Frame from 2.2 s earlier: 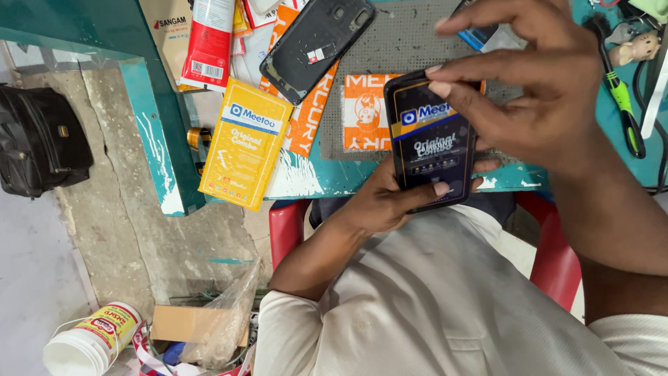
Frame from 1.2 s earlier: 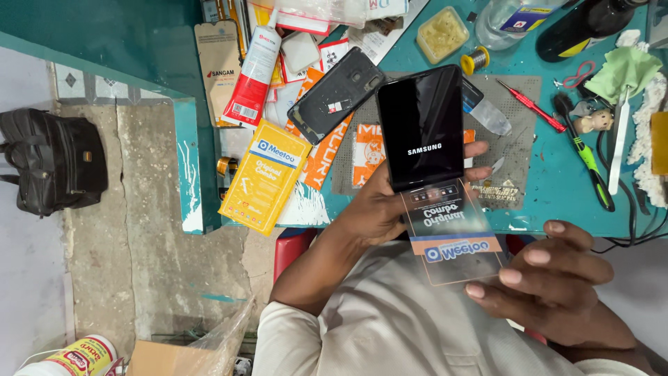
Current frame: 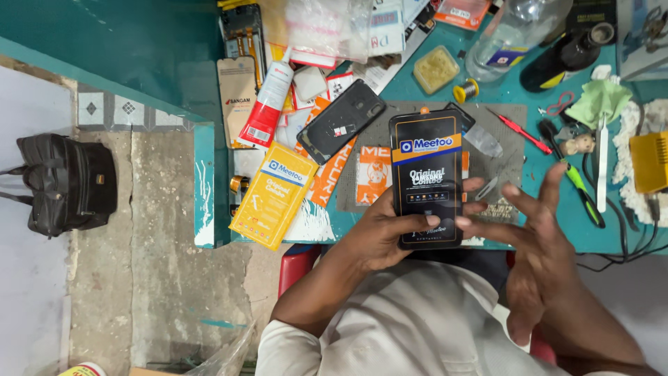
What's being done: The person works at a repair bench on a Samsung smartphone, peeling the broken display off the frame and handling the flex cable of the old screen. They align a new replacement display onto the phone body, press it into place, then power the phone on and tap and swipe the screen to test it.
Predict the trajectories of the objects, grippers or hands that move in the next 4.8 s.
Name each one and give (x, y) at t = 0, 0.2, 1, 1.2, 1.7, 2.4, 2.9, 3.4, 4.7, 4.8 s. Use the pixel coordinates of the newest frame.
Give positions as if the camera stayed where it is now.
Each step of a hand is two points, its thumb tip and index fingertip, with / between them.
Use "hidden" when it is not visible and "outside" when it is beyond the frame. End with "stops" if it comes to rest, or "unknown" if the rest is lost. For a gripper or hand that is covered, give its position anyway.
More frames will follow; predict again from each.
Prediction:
black Samsung smartphone with Meetoo screen film: (427, 180) (430, 191) (444, 205) (443, 205) (437, 199) (410, 168) (424, 170) (420, 181) (431, 182) (427, 184)
left hand: (438, 223)/(458, 173) (437, 233)/(453, 193) (442, 255)/(459, 220) (444, 250)/(468, 198) (443, 243)/(468, 189) (362, 157)/(436, 148) (373, 154)/(438, 148) (367, 163)/(436, 160) (372, 205)/(328, 163) (398, 211)/(337, 168)
right hand: (523, 345)/(548, 211) (492, 337)/(475, 211) (456, 314)/(456, 184) (466, 271)/(502, 125) (518, 237)/(543, 120) (479, 239)/(496, 210) (442, 219)/(458, 219) (426, 229)/(437, 227) (468, 173)/(455, 168) (460, 172)/(449, 167)

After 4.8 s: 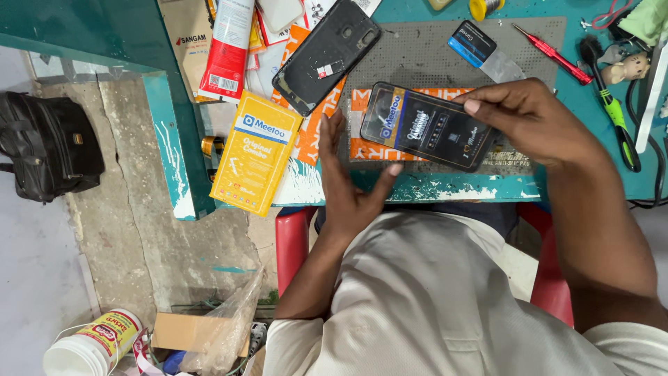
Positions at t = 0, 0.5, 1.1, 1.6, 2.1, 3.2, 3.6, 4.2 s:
black Samsung smartphone with Meetoo screen film: (430, 126) (415, 103) (422, 101) (393, 100) (399, 99) (399, 101) stops
left hand: (397, 165)/(322, 118) (332, 128)/(372, 121) (375, 100)/(451, 82) (348, 99)/(421, 84) (356, 89)/(431, 93) (357, 93)/(425, 87) (357, 93)/(427, 89) (360, 95)/(429, 90)
right hand: (470, 110)/(457, 104) (466, 120)/(455, 105) (467, 123)/(461, 105) (474, 113)/(472, 114) (460, 125)/(469, 131) (460, 128)/(469, 133) (461, 128)/(470, 133) (469, 130)/(475, 136)

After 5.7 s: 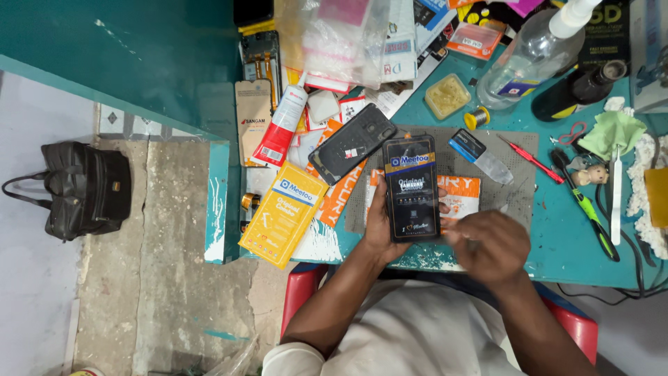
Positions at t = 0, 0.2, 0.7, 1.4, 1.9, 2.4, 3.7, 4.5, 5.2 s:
black Samsung smartphone with Meetoo screen film: (412, 188) (411, 188) (411, 189) (427, 184) (423, 186) (420, 186) stops
left hand: (376, 177)/(434, 179) (376, 178)/(425, 179) (376, 177)/(424, 174) (389, 176)/(446, 179) (385, 178)/(442, 179) (383, 179)/(441, 181) (381, 178)/(439, 184) (415, 209)/(441, 194) (422, 219)/(443, 191)
right hand: (445, 225)/(459, 226) (381, 283)/(413, 211) (388, 290)/(419, 206) (523, 240)/(516, 212) (518, 239)/(512, 217) (516, 241)/(510, 217) (514, 241)/(507, 218) stops

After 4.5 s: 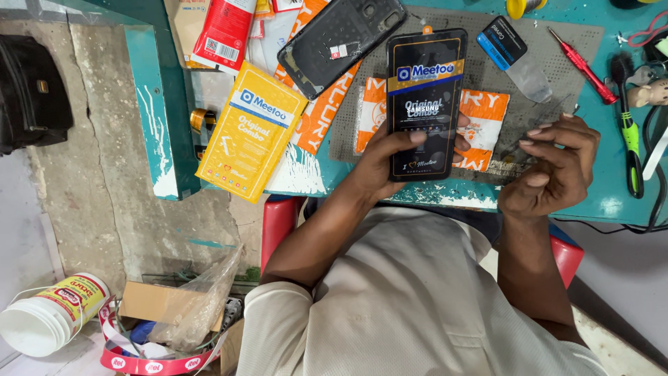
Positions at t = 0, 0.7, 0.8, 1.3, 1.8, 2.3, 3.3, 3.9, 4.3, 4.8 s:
left hand: (418, 132)/(451, 112) (425, 144)/(454, 107) (426, 143)/(454, 106) (422, 136)/(454, 113) (423, 134)/(452, 115) (420, 134)/(454, 110) (421, 133)/(454, 110) (402, 118)/(448, 115) (365, 96)/(443, 103) (371, 99)/(436, 104)
right hand: (534, 181)/(527, 145) (534, 181)/(525, 146) (534, 181)/(527, 144) (534, 179)/(527, 144) (534, 177)/(526, 144) (535, 179)/(526, 144) (530, 178)/(524, 145) (529, 173)/(521, 142) (524, 169)/(518, 134) (411, 200)/(411, 148)

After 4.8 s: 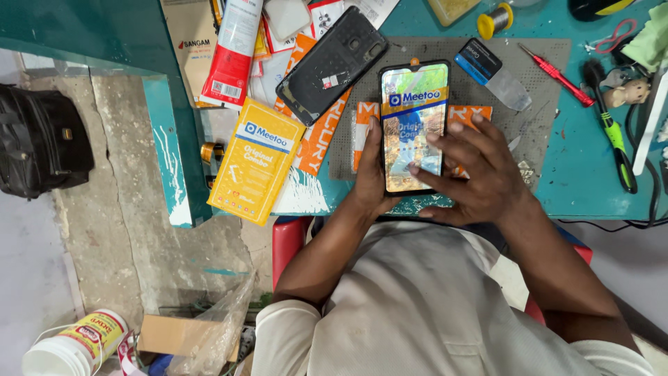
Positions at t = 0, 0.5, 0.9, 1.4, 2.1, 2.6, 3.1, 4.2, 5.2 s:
black Samsung smartphone with Meetoo screen film: (413, 127) (412, 128) (412, 126) (408, 123) (409, 126) (408, 128) (400, 122) stops
left hand: (370, 121)/(432, 123) (367, 116)/(440, 117) (367, 119)/(437, 122) (362, 116)/(436, 122) (362, 119)/(440, 127) (362, 122)/(437, 126) (355, 118)/(425, 110) (358, 118)/(429, 118) (361, 118)/(433, 120)
right hand: (414, 214)/(411, 165) (446, 184)/(475, 102) (432, 248)/(447, 176) (500, 216)/(494, 156) (503, 205)/(489, 161) (503, 206)/(488, 160) (514, 205)/(509, 155) (515, 201)/(499, 157) (520, 203)/(500, 159)

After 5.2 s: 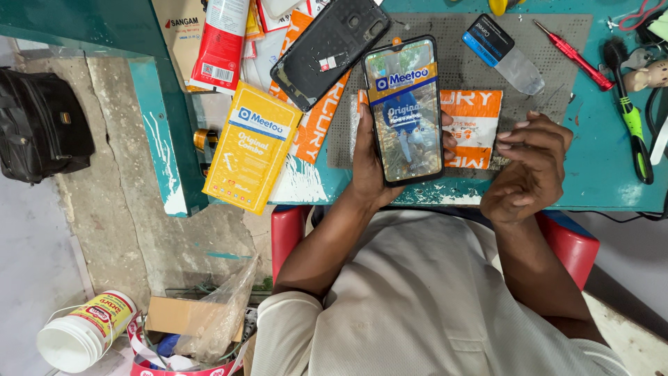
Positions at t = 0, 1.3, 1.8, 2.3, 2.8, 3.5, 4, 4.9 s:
right hand: (523, 197)/(503, 149) (519, 199)/(502, 149) (520, 200)/(499, 150) (515, 196)/(498, 150) (513, 199)/(498, 145) (430, 184)/(471, 80) (431, 226)/(434, 152) (419, 223)/(429, 145)

